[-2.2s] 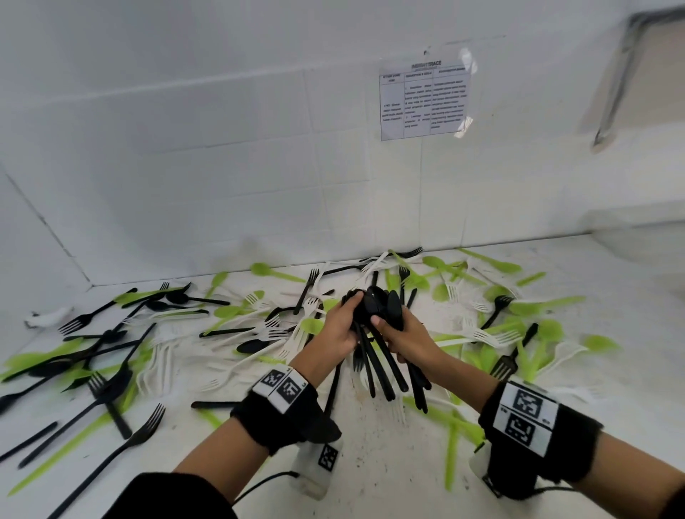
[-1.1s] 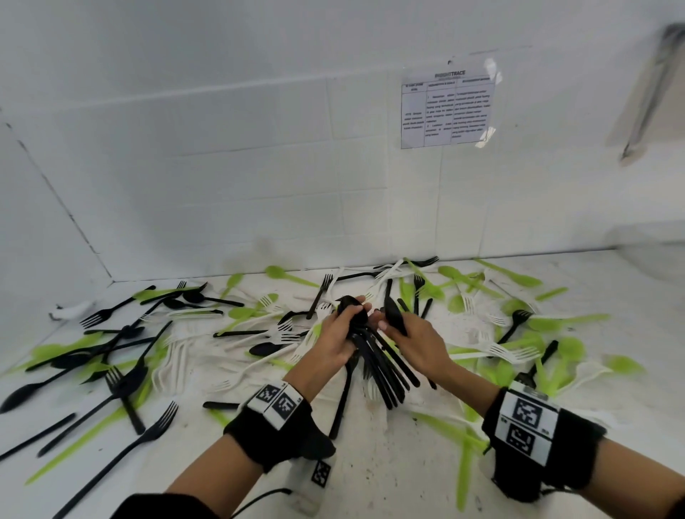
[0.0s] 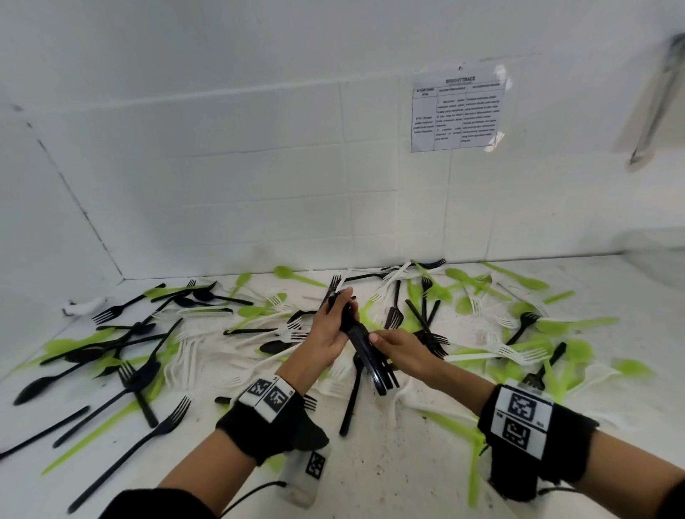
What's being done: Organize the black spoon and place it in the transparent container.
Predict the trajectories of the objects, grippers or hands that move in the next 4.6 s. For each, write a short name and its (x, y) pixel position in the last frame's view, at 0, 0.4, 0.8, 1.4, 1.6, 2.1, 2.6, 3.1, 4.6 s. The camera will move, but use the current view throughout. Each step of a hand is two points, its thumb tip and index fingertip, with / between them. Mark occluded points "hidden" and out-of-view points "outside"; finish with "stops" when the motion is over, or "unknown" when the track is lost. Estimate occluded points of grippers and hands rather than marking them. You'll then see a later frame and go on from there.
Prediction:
stack of black spoons: (366, 348) (362, 357) (390, 338) (510, 346) (605, 366) outside outside outside outside
left hand: (352, 291)/(351, 299) (349, 291)/(350, 298) (359, 291)/(366, 289) (463, 306)/(472, 302) (539, 313)/(549, 311) outside outside outside outside
right hand: (368, 334)/(370, 356) (361, 349)/(353, 349) (392, 343)/(387, 335) (515, 354)/(514, 347) (600, 375)/(598, 365) outside outside outside outside

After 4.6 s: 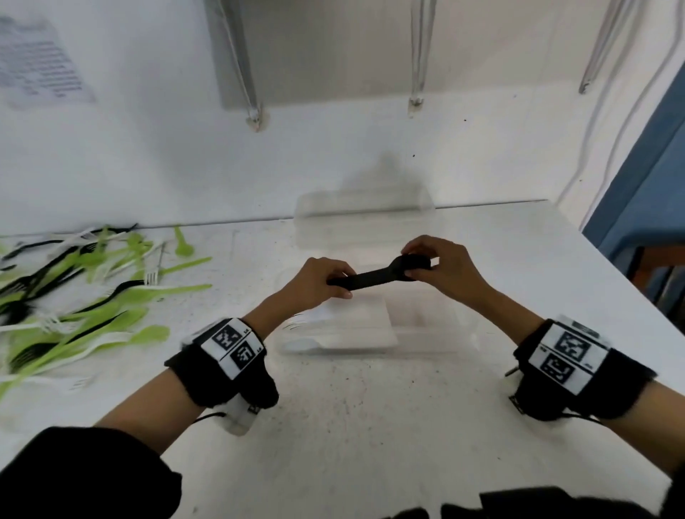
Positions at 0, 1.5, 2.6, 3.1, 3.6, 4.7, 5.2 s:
stack of black spoons: (380, 276) (391, 289) (394, 290) (391, 294) (378, 299) hidden hidden
left hand: (350, 296)/(354, 279) (365, 289)/(377, 279) (366, 289)/(375, 282) (359, 285)/(364, 280) (163, 296)/(175, 283) outside outside
right hand: (406, 274)/(404, 256) (406, 290)/(405, 284) (423, 284)/(402, 281) (403, 283)/(392, 272) (197, 287)/(188, 273) outside outside

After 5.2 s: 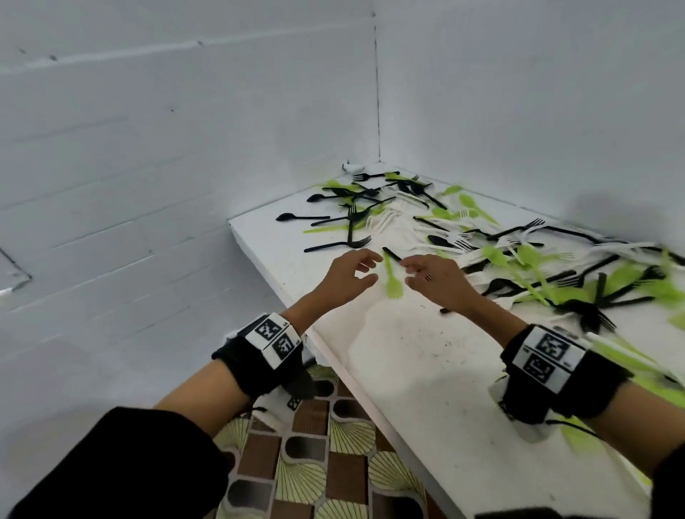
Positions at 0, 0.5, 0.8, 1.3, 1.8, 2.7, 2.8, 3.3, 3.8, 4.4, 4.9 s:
second bunch of black spoons: hidden hidden hidden hidden hidden hidden hidden hidden hidden (369, 176) (369, 210)
black plastic spoon: hidden (443, 242) (443, 242) (439, 239) (441, 238) (355, 188) (348, 194) (363, 207) (379, 207) hidden hidden
black plastic spoon: (300, 217) (300, 217) (300, 217) (300, 217) (300, 217) (300, 217) (300, 217) (288, 200) (296, 176) (321, 177) (305, 184)
left hand: (373, 274)/(377, 260) (392, 241)/(400, 233) (408, 234)/(419, 228) (406, 218)/(415, 214) (407, 217)/(416, 213) (318, 210)/(324, 206) (307, 217)/(310, 210) (288, 212)/(295, 211) (309, 173)/(314, 172) (326, 196)/(326, 189) (315, 205)/(317, 199)
right hand: (406, 280)/(401, 264) (419, 261)/(419, 249) (431, 258)/(436, 249) (426, 235)/(433, 228) (426, 238)/(431, 233) (342, 185)/(341, 179) (335, 192)/(334, 187) (346, 209)/(356, 207) (362, 214)/(364, 209) (361, 164)/(361, 161) (367, 215)/(363, 211)

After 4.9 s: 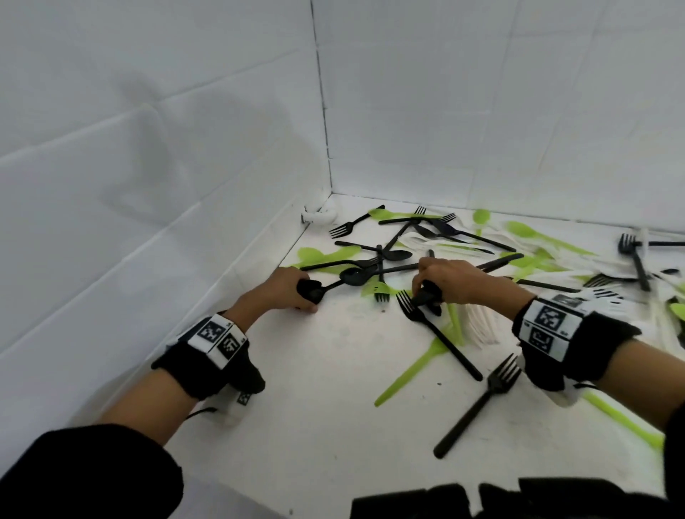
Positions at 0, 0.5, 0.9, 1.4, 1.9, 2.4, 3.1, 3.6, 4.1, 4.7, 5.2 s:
second bunch of black spoons: (430, 291) (424, 250) (424, 212) (385, 263) (416, 233) (481, 193) (432, 228) (491, 165) (539, 185) (531, 229) (569, 260)
black plastic spoon: (306, 287) (283, 237) (293, 251) (308, 243) (328, 235) (402, 236) (363, 183) (398, 202) (457, 194) (457, 167) (529, 262)
black plastic spoon: (327, 288) (323, 254) (325, 254) (321, 254) hidden hidden hidden hidden hidden hidden hidden
black plastic spoon: (376, 272) (376, 272) (376, 272) (369, 275) (392, 230) (460, 179) hidden hidden hidden hidden hidden
black plastic spoon: (380, 251) (380, 251) (380, 251) (380, 251) (380, 251) (390, 251) (360, 199) hidden hidden hidden hidden
black plastic spoon: (471, 235) (471, 235) (471, 235) (471, 235) (471, 235) (471, 235) (471, 235) (471, 235) (485, 224) (489, 210) (542, 273)
left hand: (317, 307)/(308, 293) (315, 242)/(305, 236) (303, 212)/(304, 220) (322, 202)/(324, 210) (343, 206)/(351, 209) (402, 264)/(398, 252) (369, 165)/(376, 173) (414, 205)/(411, 202) (457, 223)/(445, 215) (458, 183)/(448, 180) (500, 223)/(516, 226)
right hand: (434, 300)/(415, 293) (406, 253)/(409, 249) (402, 212)/(416, 212) (378, 276)/(383, 259) (411, 242)/(418, 235) (463, 199)/(475, 203) (427, 235)/(442, 225) (475, 164)/(482, 167) (512, 184)/(526, 183) (507, 225)/(513, 214) (544, 250)/(547, 244)

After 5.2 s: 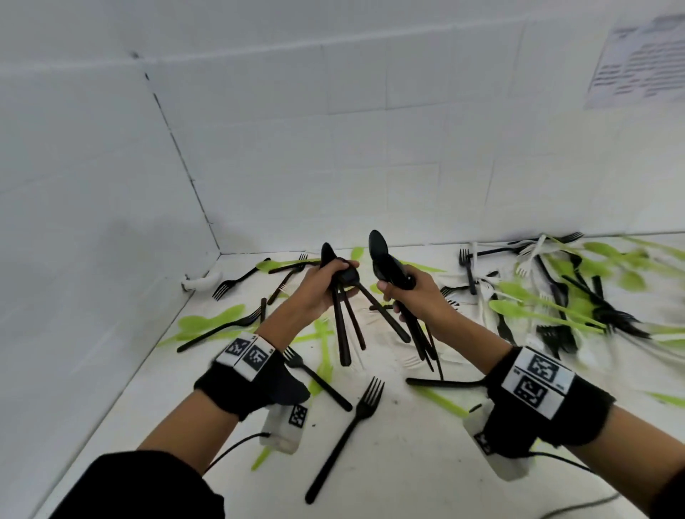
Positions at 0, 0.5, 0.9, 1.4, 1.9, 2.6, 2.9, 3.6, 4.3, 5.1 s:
second bunch of black spoons: (398, 287) (433, 294) (422, 309) (429, 314) (447, 312) (419, 304) (409, 300) (417, 315) (418, 307) (436, 300)
black plastic spoon: (337, 303) (382, 317) (388, 322) (393, 304) (391, 306) (398, 316) hidden hidden hidden hidden
left hand: (345, 265)/(356, 265) (384, 268)/(392, 271) (399, 265)/(408, 278) (379, 262)/(383, 263) (377, 278)/(379, 259) (412, 271)/(414, 272) (396, 267)/(395, 266) (409, 272)/(413, 273) (412, 260)/(411, 260) (405, 260)/(405, 262)
right hand: (377, 282)/(382, 276) (409, 287)/(413, 277) (396, 299)/(400, 287) (409, 294)/(409, 288) (427, 288)/(423, 282) (406, 284)/(414, 282) (424, 278)/(429, 289) (417, 295)/(424, 284) (421, 282)/(411, 298) (445, 308)/(438, 306)

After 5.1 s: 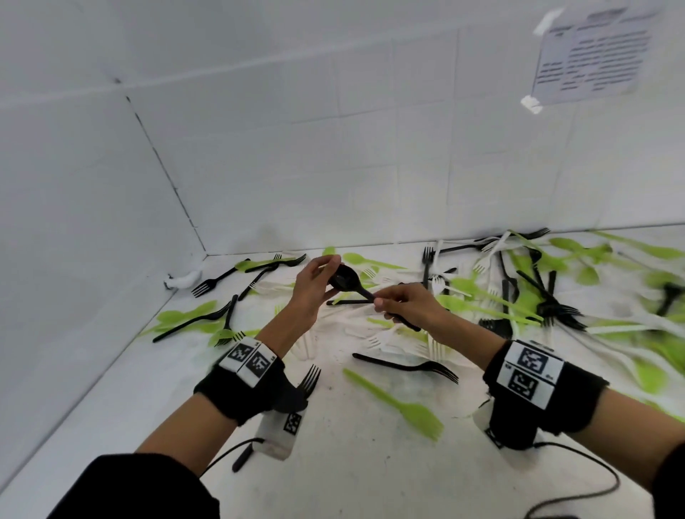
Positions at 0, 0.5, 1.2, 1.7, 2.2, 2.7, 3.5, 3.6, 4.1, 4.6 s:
second bunch of black spoons: (367, 294) (469, 287) outside outside outside outside outside outside outside outside
left hand: (338, 257)/(340, 259) (437, 259)/(445, 258) outside outside outside outside outside outside outside outside
right hand: (374, 301)/(371, 299) (482, 300)/(485, 292) outside outside outside outside outside outside outside outside

